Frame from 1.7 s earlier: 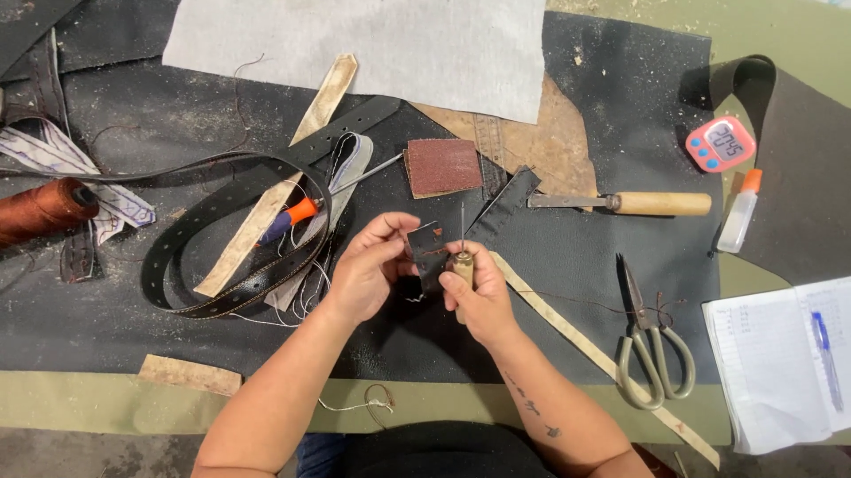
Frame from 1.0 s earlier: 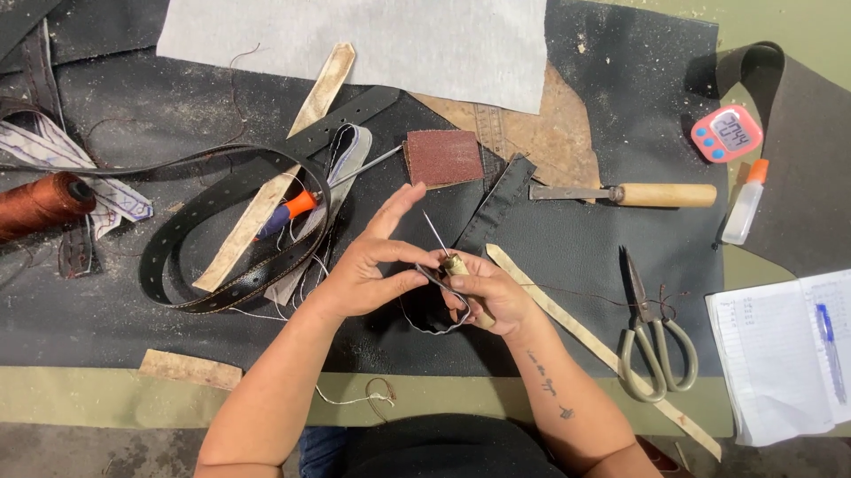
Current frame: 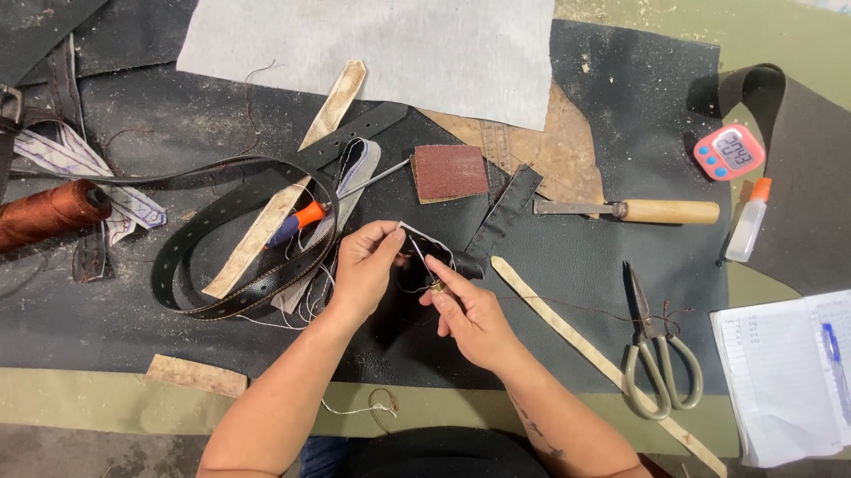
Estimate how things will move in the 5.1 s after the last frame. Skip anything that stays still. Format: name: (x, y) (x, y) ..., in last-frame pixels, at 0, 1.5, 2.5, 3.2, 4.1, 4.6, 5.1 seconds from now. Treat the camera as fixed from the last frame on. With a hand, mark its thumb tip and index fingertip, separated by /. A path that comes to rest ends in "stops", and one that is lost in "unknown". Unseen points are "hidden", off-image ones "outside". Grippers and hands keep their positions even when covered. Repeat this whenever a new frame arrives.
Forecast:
wooden-handled stitching awl: (436, 285) (437, 283) (439, 296) (447, 278) (446, 298) stops
black stitched leather strip with thread: (452, 263) (454, 260) (466, 254) stops
left hand: (400, 231)/(408, 234) (402, 229)/(413, 227) (416, 254)/(426, 246) (411, 251)/(414, 228) (427, 269)/(431, 262) (428, 267)/(437, 258) (416, 255)/(419, 259)
right hand: (440, 295)/(430, 259) (440, 293)/(429, 260) (445, 305)/(430, 270) (452, 292)/(443, 259) (460, 304)/(443, 268) (448, 303)/(436, 273) (444, 300)/(431, 271)

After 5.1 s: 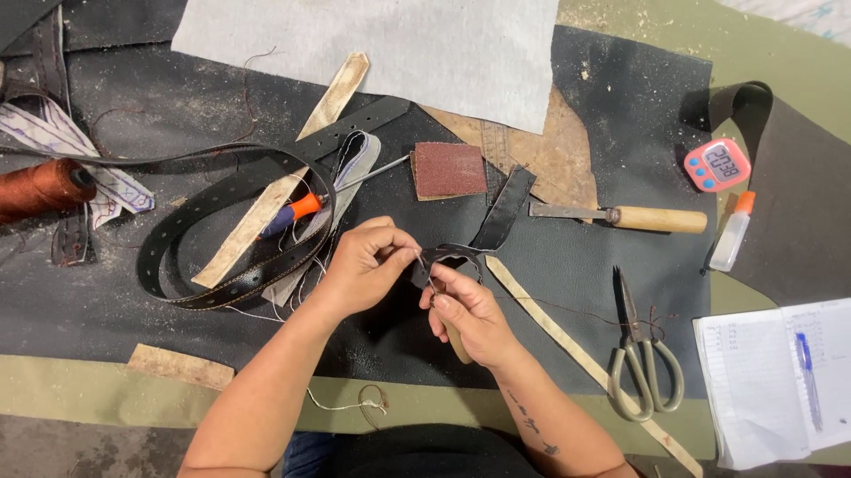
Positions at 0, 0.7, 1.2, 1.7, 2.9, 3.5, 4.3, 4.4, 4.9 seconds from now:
black stitched leather strip with thread: (463, 252) (462, 250) (469, 253) (463, 259) (438, 252) stops
left hand: (415, 252)/(418, 256) (411, 241)/(416, 246) (433, 271)/(435, 250) (422, 257)/(427, 250) (412, 273)/(418, 274) (422, 273)/(426, 275) stops
right hand: (441, 299)/(428, 269) (444, 297)/(433, 263) (447, 299)/(444, 258) (440, 306)/(437, 263) (418, 325)/(430, 291) (429, 324)/(430, 288) (427, 323)/(431, 285) (427, 321)/(432, 285) (435, 318)/(433, 283)

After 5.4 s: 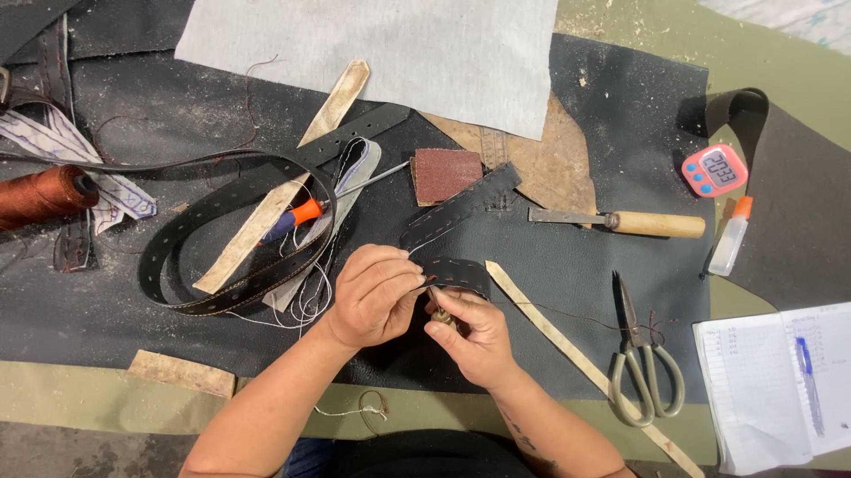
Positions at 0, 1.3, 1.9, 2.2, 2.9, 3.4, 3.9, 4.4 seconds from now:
left hand: (423, 280)/(425, 279) (411, 275)/(424, 277) (415, 267)/(412, 281) (413, 262)/(413, 277) (431, 302)/(423, 285) (422, 290)/(421, 284) (413, 255)/(408, 260) (398, 240)/(392, 249)

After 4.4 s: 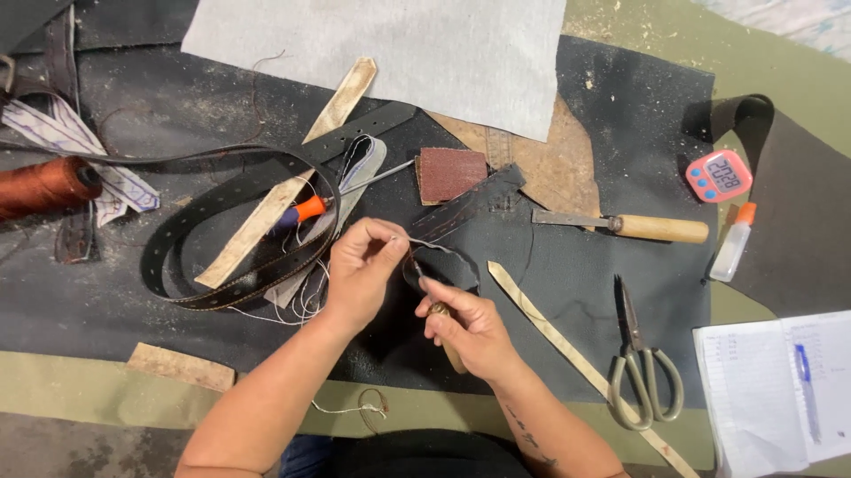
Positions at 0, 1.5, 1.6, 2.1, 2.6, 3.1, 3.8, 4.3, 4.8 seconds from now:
wooden-handled stitching awl: (440, 311) (477, 324) (480, 335) (519, 402) hidden hidden (408, 265) stops
black stitched leather strip with thread: (445, 248) (456, 262) (449, 258) (418, 212) (405, 201) (437, 211) (444, 208) (446, 212) (446, 215)
left hand: (406, 235)/(400, 244) (436, 257)/(431, 264) (430, 250)/(426, 258) (338, 191)/(329, 206) (298, 174)/(299, 184) (368, 199)/(366, 190) (378, 207)/(385, 202) (375, 207)/(387, 204) (383, 212)/(389, 206)
right hand: (431, 319)/(427, 281) (460, 298)/(456, 298) (463, 320)/(456, 323) (476, 401)/(477, 415) (686, 459)/(668, 453) (603, 348)/(593, 311) (412, 274)/(403, 243) stops

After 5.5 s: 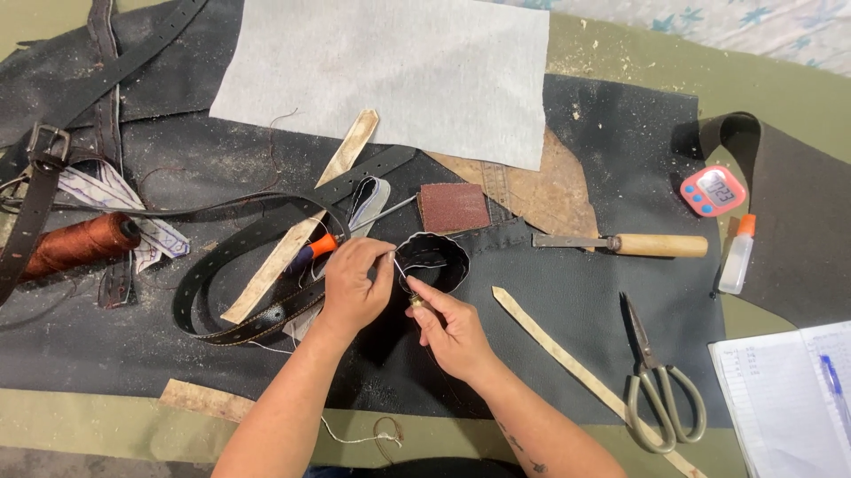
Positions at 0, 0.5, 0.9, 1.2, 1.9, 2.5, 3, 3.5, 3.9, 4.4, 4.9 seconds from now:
right hand: (419, 309)/(410, 281) (426, 308)/(413, 281) (420, 313)/(414, 284) (435, 308)/(413, 283) (425, 313)/(416, 285) (425, 314)/(418, 285) (430, 319)/(426, 291) (419, 320)/(416, 281) (431, 312)/(429, 279) (434, 310)/(434, 279) (442, 306)/(429, 280)

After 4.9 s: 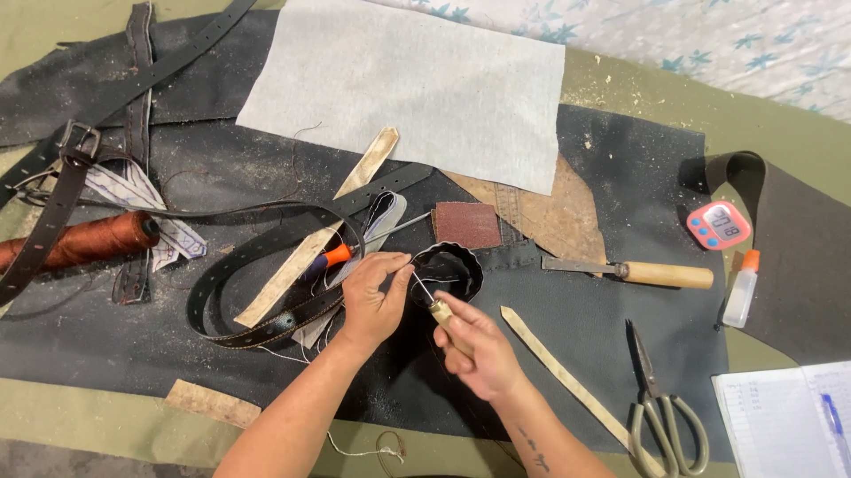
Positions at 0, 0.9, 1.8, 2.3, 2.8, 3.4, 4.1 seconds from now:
wooden-handled stitching awl: (439, 309) (449, 299) (465, 306) (452, 300) (443, 305) stops
black stitched leather strip with thread: (459, 263) (458, 261) (467, 289) (433, 286) (436, 284) (438, 283) (442, 285)
left hand: (411, 268)/(410, 263) (395, 256)/(397, 246) (456, 308)/(456, 278) (401, 259)/(411, 251) (401, 259)/(407, 245) (403, 262)/(408, 251) (406, 257)/(410, 254)
right hand: (450, 321)/(438, 296) (455, 318)/(447, 290) (448, 321)/(455, 311) (457, 319)/(456, 285) (447, 324)/(444, 292) stops

